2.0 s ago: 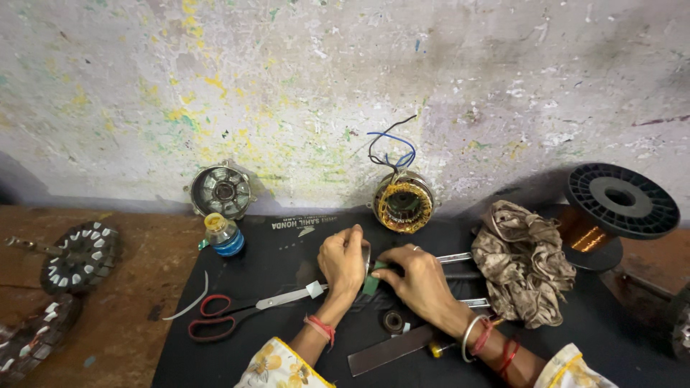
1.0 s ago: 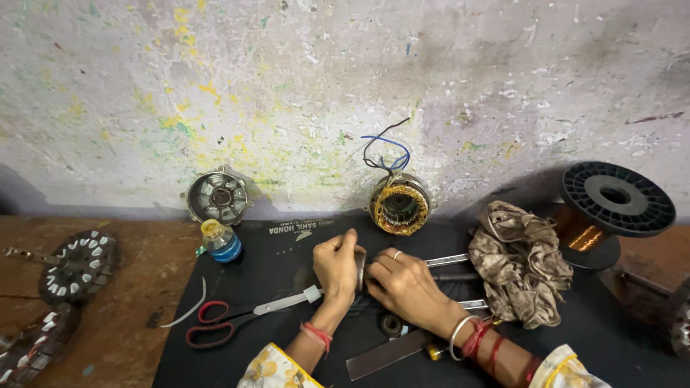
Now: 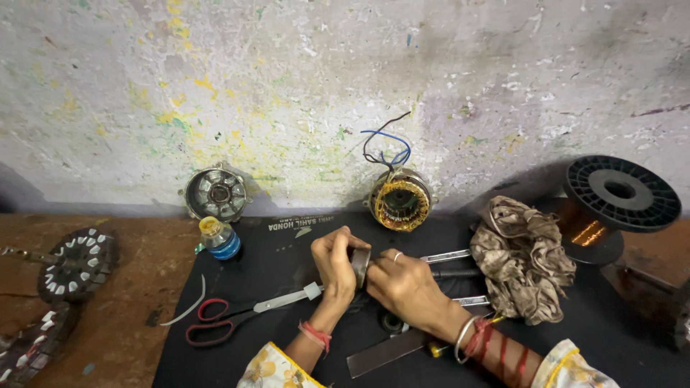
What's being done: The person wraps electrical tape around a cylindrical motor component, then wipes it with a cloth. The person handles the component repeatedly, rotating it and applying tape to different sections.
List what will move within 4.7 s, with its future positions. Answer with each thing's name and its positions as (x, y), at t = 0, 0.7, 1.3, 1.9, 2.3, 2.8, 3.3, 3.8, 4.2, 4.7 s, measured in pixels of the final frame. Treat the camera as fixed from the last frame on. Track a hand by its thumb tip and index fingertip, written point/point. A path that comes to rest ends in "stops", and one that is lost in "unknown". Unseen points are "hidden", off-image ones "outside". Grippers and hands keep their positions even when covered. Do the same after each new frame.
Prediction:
green-backed dark abrasive strip: hidden (377, 290) (379, 285) (402, 257) (390, 250) (378, 255) (376, 276) (401, 266) (389, 297) (389, 297)
stained beige cloth rag: (523, 259) (523, 259) (523, 259) (523, 259) (523, 259) (523, 259) (523, 259) (523, 259) (523, 259) (512, 275)
left hand: (345, 229)/(363, 246) (358, 241)/(373, 252) (368, 227)/(372, 246) (346, 231)/(359, 244) (337, 234)/(355, 241) (335, 232)/(358, 234) (356, 239)/(365, 242) (353, 239)/(365, 243) (335, 235)/(355, 238) (338, 236)/(353, 240)
right hand: (376, 282)/(380, 275) (377, 277)/(376, 280) (383, 274)/(380, 277) (403, 245)/(394, 239) (393, 248)/(391, 234) (383, 259)/(381, 243) (381, 279)/(378, 252) (396, 256)/(390, 246) (419, 238)/(428, 228) (485, 232)/(495, 223)

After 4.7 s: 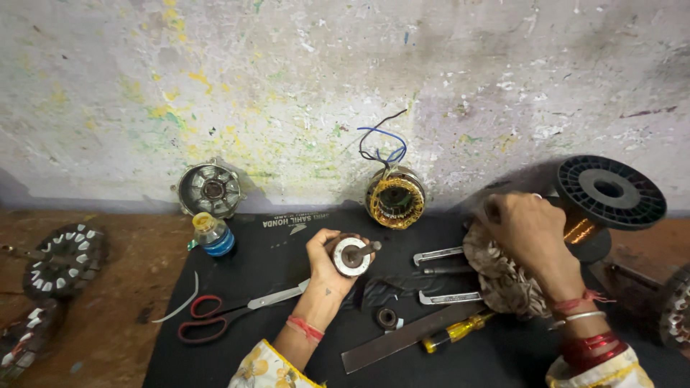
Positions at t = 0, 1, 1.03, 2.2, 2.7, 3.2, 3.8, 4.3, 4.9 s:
cylindrical metal motor rotor with shaft: (351, 254) (363, 258) (362, 258) (379, 210) (378, 245) (372, 243) (381, 255) (390, 265) (378, 256)
stained beige cloth rag: (507, 267) (457, 273) (457, 273) (451, 238) (443, 266) (445, 268) (468, 269) (441, 292) (466, 269)
left hand: (333, 231)/(349, 234) (351, 225)/(362, 240) (351, 224)/(362, 239) (407, 187)/(384, 206) (382, 216)/(379, 224) (370, 216)/(371, 224) (379, 232)/(380, 235) (391, 250)/(392, 242) (375, 230)/(377, 235)
right hand: (480, 226)/(490, 216) (372, 283)/(380, 259) (371, 283)/(380, 259) (389, 223)/(394, 207) (398, 263)/(396, 244) (414, 252)/(408, 236) (389, 269)/(398, 248) (397, 268)/(397, 269) (401, 276)/(391, 260)

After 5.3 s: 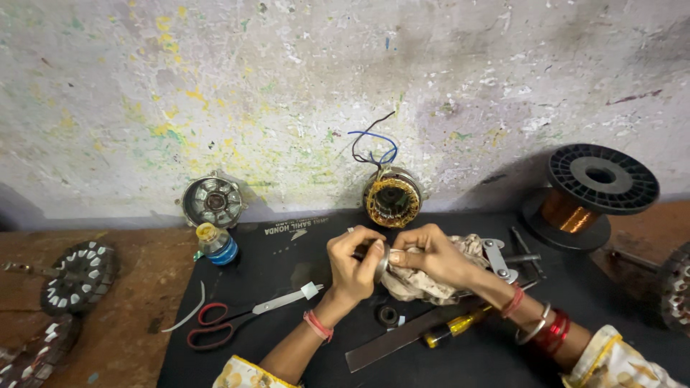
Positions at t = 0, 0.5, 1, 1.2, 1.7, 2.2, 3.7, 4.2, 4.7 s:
cylindrical metal motor rotor with shaft: (381, 260) (384, 264) (356, 245) (354, 243) (367, 250) (373, 256) (374, 260) (379, 261) (385, 265)
stained beige cloth rag: (431, 275) (429, 281) (441, 256) (440, 250) (443, 231) (446, 251) (443, 249) (449, 252) (439, 272)
left hand: (377, 243)/(379, 240) (381, 249)/(382, 240) (346, 221)/(355, 225) (343, 221)/(354, 227) (360, 226)/(367, 233) (367, 230)/(370, 236) (366, 235)/(369, 248) (370, 233)/(369, 248) (381, 239)/(377, 249)
right hand: (393, 259)/(396, 266) (400, 258)/(395, 269) (427, 213)/(422, 219) (434, 205)/(433, 203) (452, 200)/(440, 194) (387, 272)/(385, 250) (396, 268)/(384, 251) (394, 267)/(393, 258) (398, 252)/(397, 253)

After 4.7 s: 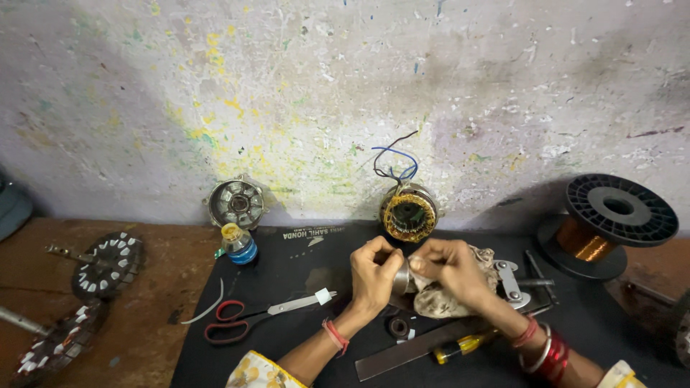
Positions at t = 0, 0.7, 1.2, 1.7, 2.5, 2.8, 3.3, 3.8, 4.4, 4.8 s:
cylindrical metal motor rotor with shaft: (400, 276) (385, 269) (392, 274) (396, 280) (391, 273) (383, 268) (384, 271) (387, 272) (378, 262) (374, 263)
stained beige cloth rag: (453, 287) (442, 282) (451, 281) (449, 290) (451, 284) (447, 283) (463, 269) (446, 287) (467, 297) (511, 293)
left hand: (398, 250)/(393, 260) (381, 244)/(382, 257) (390, 250)/(389, 258) (396, 255)/(394, 260) (386, 249)/(387, 257) (378, 244)/(381, 255) (380, 245)/(383, 255) (383, 247)/(385, 256) (371, 237)/(375, 246) (369, 239)/(372, 248)
right hand: (414, 265)/(412, 265) (413, 272)/(410, 254) (409, 282)/(409, 273) (420, 255)/(420, 273) (412, 282)/(409, 267) (417, 272)/(410, 264) (493, 198)/(471, 214) (409, 294)/(405, 262) (453, 277)/(438, 244) (481, 248)/(491, 212)

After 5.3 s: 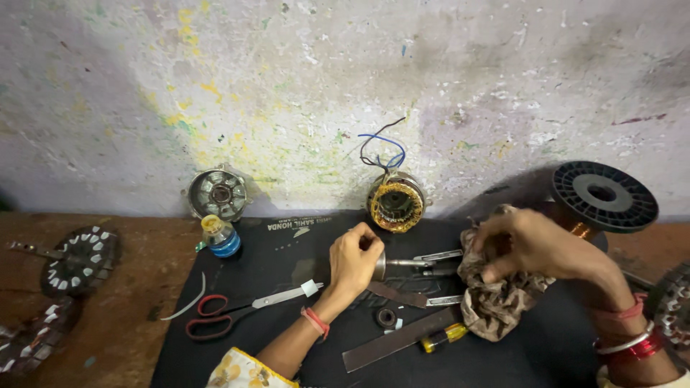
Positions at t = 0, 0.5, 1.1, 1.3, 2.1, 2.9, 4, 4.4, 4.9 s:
cylindrical metal motor rotor with shaft: (377, 263) (378, 272) (400, 274) (403, 274) (405, 274) (402, 273) (408, 275) (407, 273) (398, 275)
stained beige cloth rag: (498, 282) (495, 273) (492, 268) (486, 275) (492, 248) (485, 253) stops
left hand: (379, 242)/(373, 243) (390, 260)/(372, 246) (398, 303)/(401, 261) (400, 301)/(401, 257) (405, 304)/(399, 240) (411, 302)/(398, 228) (422, 303)/(398, 226) (412, 304)/(396, 222) (410, 300)/(394, 221)
right hand: (492, 286)/(479, 253) (488, 281)/(474, 268) (493, 229)/(491, 237) (486, 235)/(497, 211) (428, 250)/(425, 243) (409, 252)/(407, 250) (411, 251)/(410, 252) (424, 244)/(422, 246) (396, 291)/(395, 285)

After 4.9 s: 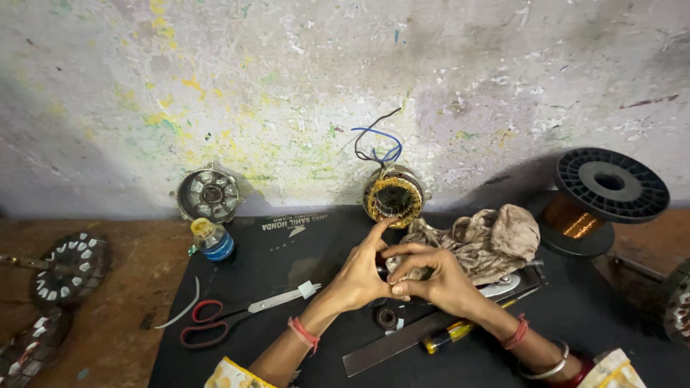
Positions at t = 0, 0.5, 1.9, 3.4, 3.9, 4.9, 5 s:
cylindrical metal motor rotor with shaft: (397, 274) (405, 276) (402, 287) hidden hidden hidden hidden
stained beige cloth rag: (487, 246) (490, 246) (469, 238) (485, 242) (493, 243) (492, 239) (488, 239)
left hand: (410, 299)/(391, 217) (408, 307)/(397, 216) (327, 217)/(398, 210) (424, 309)/(421, 224) (372, 267)/(402, 212) (362, 259)/(426, 230) (351, 249)/(424, 231)
right hand: (395, 291)/(394, 284) (403, 253)/(402, 250) (453, 218)/(453, 212) (429, 225)/(422, 225) (424, 238)/(418, 227) (449, 204)/(446, 197) (459, 203)/(451, 194)

